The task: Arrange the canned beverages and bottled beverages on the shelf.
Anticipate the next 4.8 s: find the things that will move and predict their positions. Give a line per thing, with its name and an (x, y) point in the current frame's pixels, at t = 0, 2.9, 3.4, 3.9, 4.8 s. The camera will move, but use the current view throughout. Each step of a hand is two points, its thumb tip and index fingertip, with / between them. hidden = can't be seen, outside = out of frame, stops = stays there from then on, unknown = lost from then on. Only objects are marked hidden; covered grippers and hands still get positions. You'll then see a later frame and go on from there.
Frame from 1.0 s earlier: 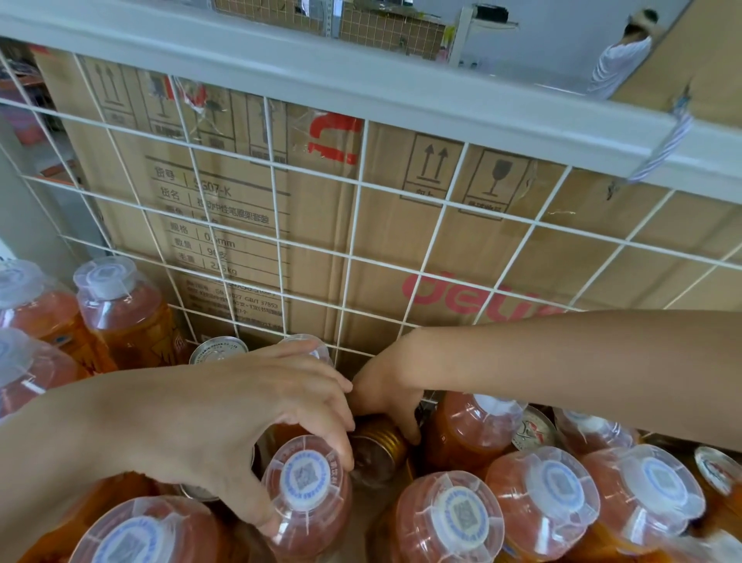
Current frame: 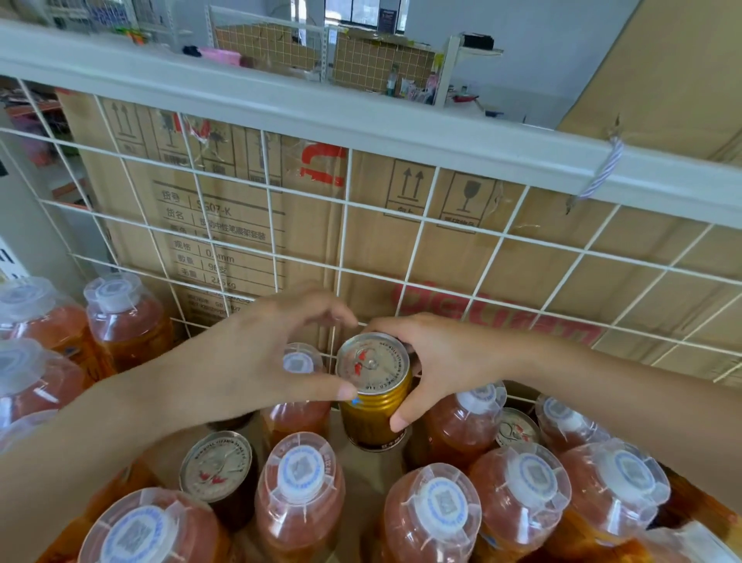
gold drink can: (374, 389) (350, 434) stops
right hand: (385, 426)/(357, 356) (710, 559)/(718, 493) outside outside outside

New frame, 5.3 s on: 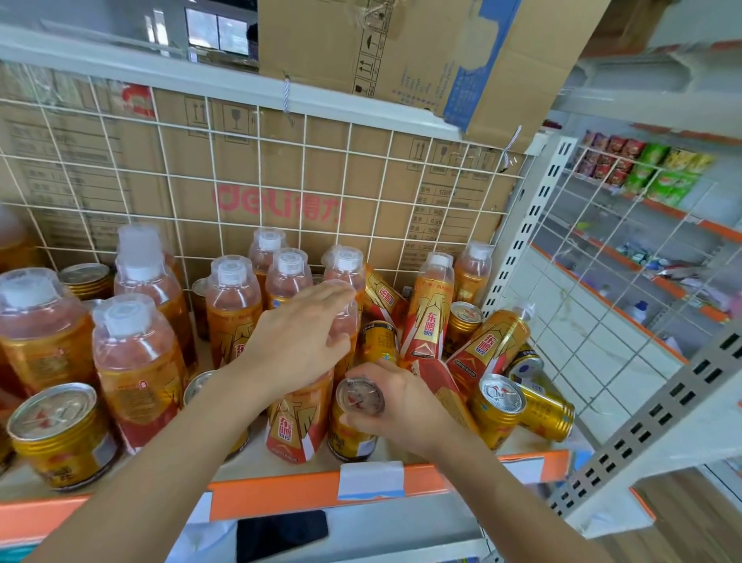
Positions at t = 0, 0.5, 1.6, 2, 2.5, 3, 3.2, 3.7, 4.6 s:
gold drink can: (378, 344) (378, 344) (384, 363) stops
orange drink bottle: (381, 297) (381, 297) (381, 297) (381, 297) (380, 295) (379, 293) (376, 283) stops
left hand: (351, 321)/(363, 269) (355, 322)/(365, 269) (380, 308)/(377, 269) (385, 281)/(371, 252) (375, 289)/(364, 239) (371, 290)/(362, 241) (370, 290)/(363, 241) (426, 276)/(416, 233) (456, 284)/(444, 248)
right hand: (339, 412)/(342, 367) (388, 353)/(384, 316) (370, 340)/(382, 352) (380, 270)/(368, 246) (344, 259)/(323, 254) (346, 263)/(331, 249) (366, 256)/(354, 232) (414, 248)/(408, 228) (478, 271)/(478, 240)

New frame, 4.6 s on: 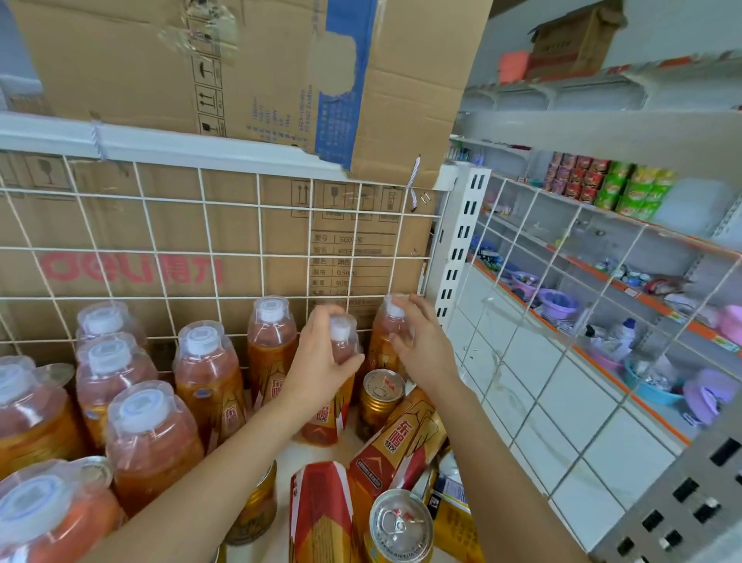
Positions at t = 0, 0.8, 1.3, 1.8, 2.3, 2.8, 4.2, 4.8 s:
orange drink bottle: (333, 381) (320, 373) stops
orange drink bottle: (400, 441) (406, 434) (408, 422) (406, 431) (407, 431) (407, 427) (396, 411) (396, 411)
orange drink bottle: (322, 517) (322, 517) outside outside outside (333, 474) (309, 423) (309, 423)
gold drink can: (399, 531) (399, 531) (399, 531) (399, 531) (399, 531) (399, 531) (401, 561) (371, 537)
left hand: (362, 353)/(344, 309) (375, 465)/(379, 411) outside/(358, 494) outside/(374, 561) outside (346, 491)/(345, 432) outside/(451, 506) (390, 553)/(406, 484)
right hand: (394, 331)/(393, 293) (425, 378)/(461, 356) (397, 385)/(433, 329) (392, 408)/(423, 352) (396, 418)/(426, 354) (395, 413)/(418, 355) (439, 540)/(477, 478) (430, 530)/(480, 474)

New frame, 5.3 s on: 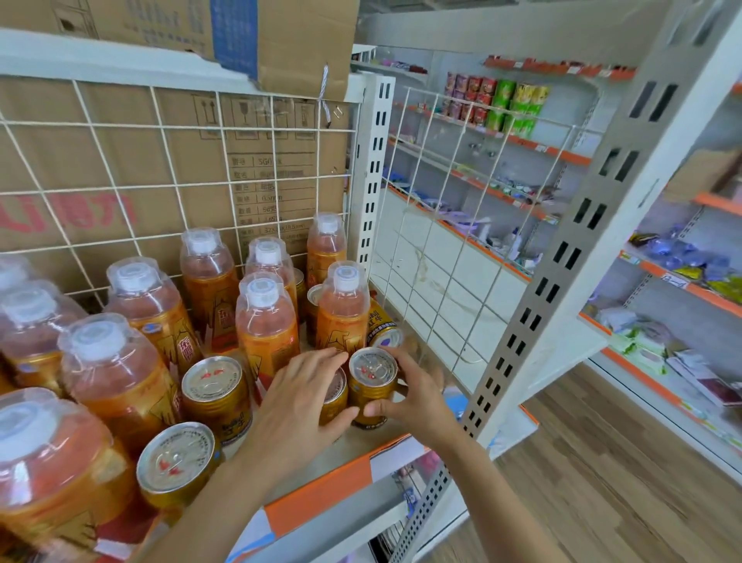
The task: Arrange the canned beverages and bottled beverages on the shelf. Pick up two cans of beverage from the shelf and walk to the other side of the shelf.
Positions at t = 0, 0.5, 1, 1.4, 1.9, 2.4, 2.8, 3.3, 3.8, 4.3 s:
gold drink can: (332, 397) (332, 417) (332, 417) (332, 417) (332, 417) (332, 417) (318, 405) (315, 405) (290, 439) outside
gold drink can: (372, 387) (369, 388) (369, 388) (369, 388) (369, 388) (369, 388) (369, 388) (369, 392) (392, 410) outside
gold drink can: (381, 327) (382, 323) (382, 319) (394, 319) (411, 353) stops
left hand: (357, 404)/(347, 352) (367, 385)/(369, 355) (366, 388)/(368, 364) (365, 389)/(369, 365) (363, 389)/(368, 366) (358, 385)/(361, 370) (339, 405)/(307, 352) (343, 424)/(306, 377) (327, 455)/(288, 386) outside
right hand: (354, 407)/(371, 350) (374, 337)/(392, 316) (371, 334)/(390, 318) (378, 355)/(384, 326) (388, 362)/(419, 330) (396, 380)/(420, 336) (388, 372)/(389, 338) (348, 415)/(379, 352) (367, 431)/(403, 366) outside/(460, 498)

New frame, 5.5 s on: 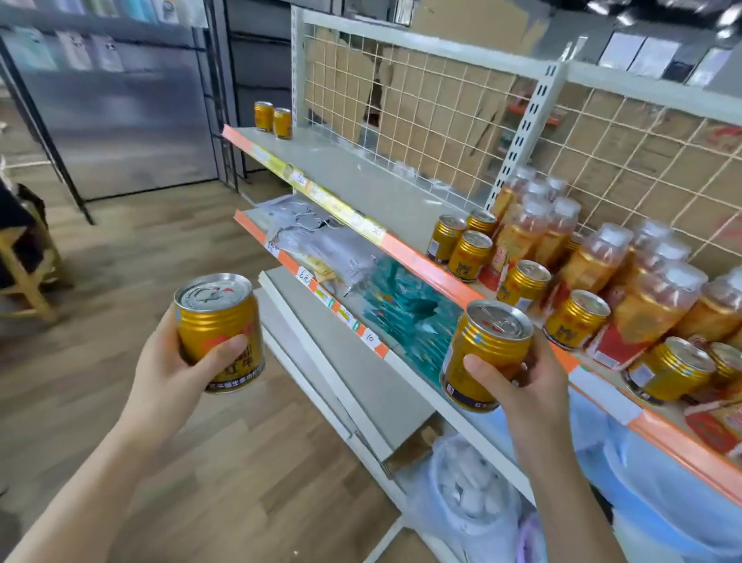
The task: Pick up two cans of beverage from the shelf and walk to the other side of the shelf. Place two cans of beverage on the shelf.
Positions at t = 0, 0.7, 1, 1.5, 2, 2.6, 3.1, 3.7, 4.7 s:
gold drink can: (220, 332) (140, 181) (136, 155) (154, 111) (212, 90) (239, 111) (240, 114) (240, 114) hidden
gold drink can: (486, 355) (300, 191) (261, 160) (237, 123) (251, 107) (253, 119) (251, 119) (251, 119) hidden
left hand: (241, 349)/(229, 298) (156, 183)/(145, 167) (159, 160)/(137, 140) (168, 121)/(158, 101) (217, 95)/(219, 87) (239, 115)/(247, 109) (234, 106)/(237, 89) (236, 112)/(255, 118) (351, 166)/(375, 171)
right hand: (465, 370)/(492, 320) (290, 201)/(305, 180) (247, 169)/(267, 154) (225, 129)/(247, 122) (242, 113)/(259, 102) (242, 123)/(263, 117) (248, 115)/(262, 106) (249, 135)/(277, 138) (335, 206)/(362, 206)

